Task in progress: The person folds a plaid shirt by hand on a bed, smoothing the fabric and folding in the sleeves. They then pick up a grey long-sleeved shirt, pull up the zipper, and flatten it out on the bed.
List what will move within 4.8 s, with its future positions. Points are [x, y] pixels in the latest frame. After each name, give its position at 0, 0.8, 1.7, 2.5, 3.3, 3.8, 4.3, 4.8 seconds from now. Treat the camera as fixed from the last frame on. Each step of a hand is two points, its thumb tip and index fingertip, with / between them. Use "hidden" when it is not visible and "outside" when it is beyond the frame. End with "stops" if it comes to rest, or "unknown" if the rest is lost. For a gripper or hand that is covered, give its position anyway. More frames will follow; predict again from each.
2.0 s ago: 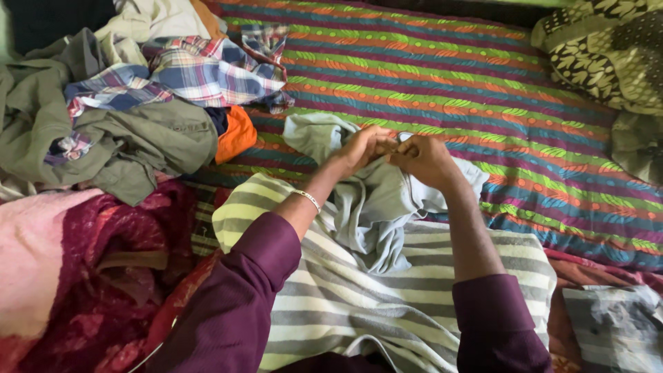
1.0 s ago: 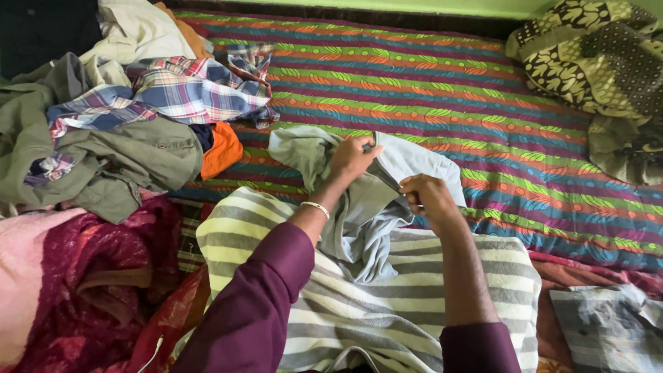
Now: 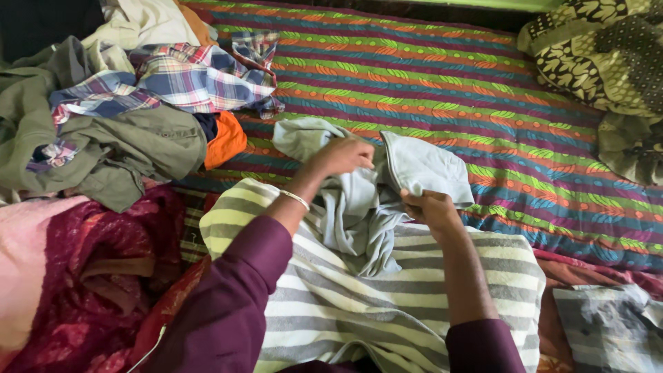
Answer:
light grey zip-up long-sleeved shirt: [371, 193] [376, 202] [373, 211] [384, 200] [401, 174] [383, 135] [382, 127] [384, 129]
left hand: [369, 170]/[363, 167] [351, 150]/[334, 126] [308, 178]/[287, 152] [325, 153]/[310, 150] [357, 85]/[344, 39] [341, 156]/[318, 135] [339, 166]/[332, 162] [347, 180]/[338, 169]
right hand: [404, 194]/[407, 202] [394, 160]/[404, 149] [383, 203]/[390, 179] [418, 193]/[432, 179] [446, 123]/[448, 109] [397, 190]/[397, 160] [409, 169]/[410, 158] [378, 181]/[405, 169]

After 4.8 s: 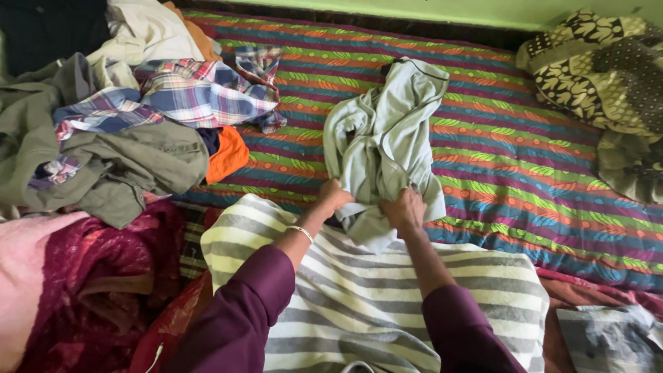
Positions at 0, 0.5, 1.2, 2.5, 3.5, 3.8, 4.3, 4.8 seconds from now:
light grey zip-up long-sleeved shirt: [385, 150] [385, 142] [416, 154] [406, 146] [387, 173] [390, 177] [388, 172] [388, 168]
left hand: [348, 200]/[339, 189] [273, 123]/[257, 102] [284, 123]/[277, 112] [328, 154]/[324, 142] [323, 232]/[316, 228] [353, 195]/[351, 192] [343, 223]/[333, 219] [363, 198]/[353, 206]
right hand: [379, 202]/[407, 190] [488, 174]/[515, 161] [599, 167]/[608, 164] [512, 172]/[510, 148] [428, 225]/[427, 218] [414, 205]/[411, 198] [391, 233]/[391, 226] [387, 241]/[388, 232]

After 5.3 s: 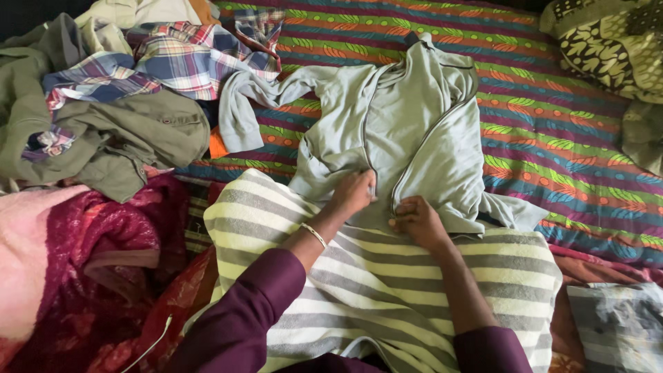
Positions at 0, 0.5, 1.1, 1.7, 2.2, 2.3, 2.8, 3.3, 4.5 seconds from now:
left hand: [377, 194]/[370, 182] [374, 199]/[361, 204] [371, 190]/[373, 199] [381, 182]/[375, 181] [384, 184]/[379, 187] [383, 184]/[378, 189] [382, 183]/[378, 186] [386, 188]/[376, 195] [386, 200]/[379, 217]
right hand: [395, 223]/[399, 203] [391, 216]/[390, 207] [389, 208]/[393, 202] [390, 200]/[396, 202] [387, 203]/[392, 201] [386, 203]/[392, 202] [385, 204]/[391, 205] [387, 206]/[393, 204] [398, 198]/[398, 191]

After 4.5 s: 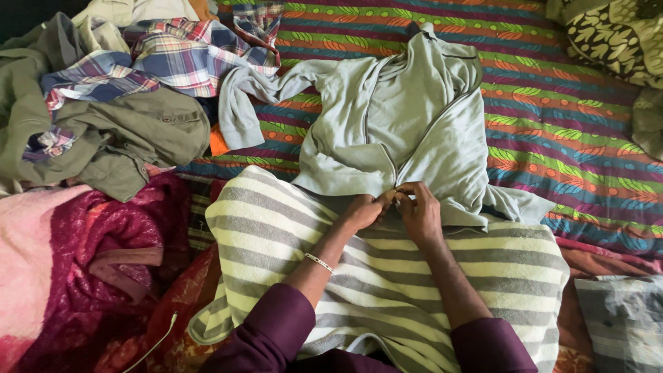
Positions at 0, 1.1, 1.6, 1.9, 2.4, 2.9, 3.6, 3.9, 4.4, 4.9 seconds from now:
light grey zip-up long-sleeved shirt: [399, 126] [399, 130] [395, 126] [397, 127] [398, 132] [397, 138] [388, 158] [390, 163] [391, 164] [391, 184]
left hand: [390, 195]/[383, 213] [394, 206]/[394, 202] [402, 211]/[396, 201] [393, 205]/[390, 209] [398, 225]/[395, 233] [409, 209]/[385, 207] [381, 249]/[375, 242] [407, 229]/[378, 210] [403, 186]/[390, 188] [387, 239]/[373, 238]
right hand: [402, 194]/[402, 187] [406, 189]/[407, 184] [406, 191]/[404, 183] [399, 197]/[398, 188] [409, 186]/[412, 180] [407, 186]/[410, 178] [409, 174]/[411, 167] [407, 172]/[413, 164] [407, 170]/[409, 162] [412, 172]/[417, 167]

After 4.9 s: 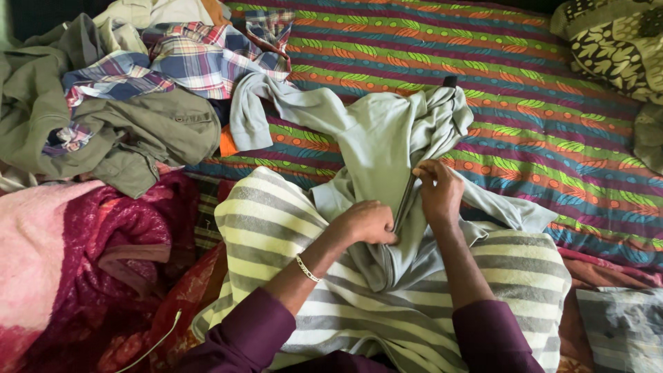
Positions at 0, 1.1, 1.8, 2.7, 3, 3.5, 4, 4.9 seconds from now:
light grey zip-up long-sleeved shirt: [398, 181] [406, 197] [401, 206] [401, 218] [400, 213] [392, 211] [393, 209] [387, 206]
left hand: [392, 235]/[378, 234] [407, 229]/[394, 218] [384, 278]/[374, 264] [385, 185]/[395, 132] [359, 164]/[359, 147] [351, 136]/[348, 135] [373, 144]/[368, 133] [331, 146]/[318, 125]
right hand: [419, 170]/[423, 165] [446, 156]/[449, 151] [462, 137]/[468, 137] [435, 142]/[428, 146] [462, 146]/[459, 144] [432, 176]/[435, 169] [438, 148]/[432, 151] [428, 165]/[437, 138]

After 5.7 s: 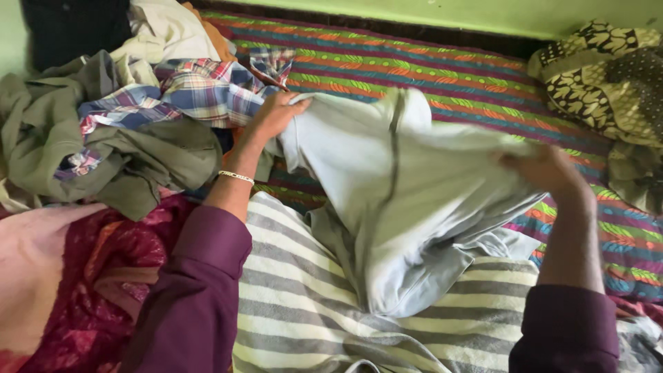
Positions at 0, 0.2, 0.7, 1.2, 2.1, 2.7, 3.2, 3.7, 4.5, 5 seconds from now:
light grey zip-up long-sleeved shirt: [399, 192] [409, 177] [409, 225] [403, 215] [392, 217] [453, 173] [436, 219] [413, 131] [381, 126] [400, 156]
left hand: [309, 102]/[310, 101] [321, 105]/[312, 117] [426, 185]/[439, 176] [381, 154]/[387, 153] [371, 152]/[369, 139] [281, 98]/[281, 81] [283, 132]/[292, 126] [305, 12]/outside [310, 162]/[300, 153] [319, 204]/[315, 208]
right hand: [495, 162]/[512, 157] [504, 152]/[525, 144] [425, 150]/[431, 161] [418, 166]/[406, 136] [459, 160]/[453, 153] outside/[656, 143] [624, 180]/[603, 193] [578, 83]/[591, 73] [420, 193]/[439, 198] [496, 212]/[496, 213]

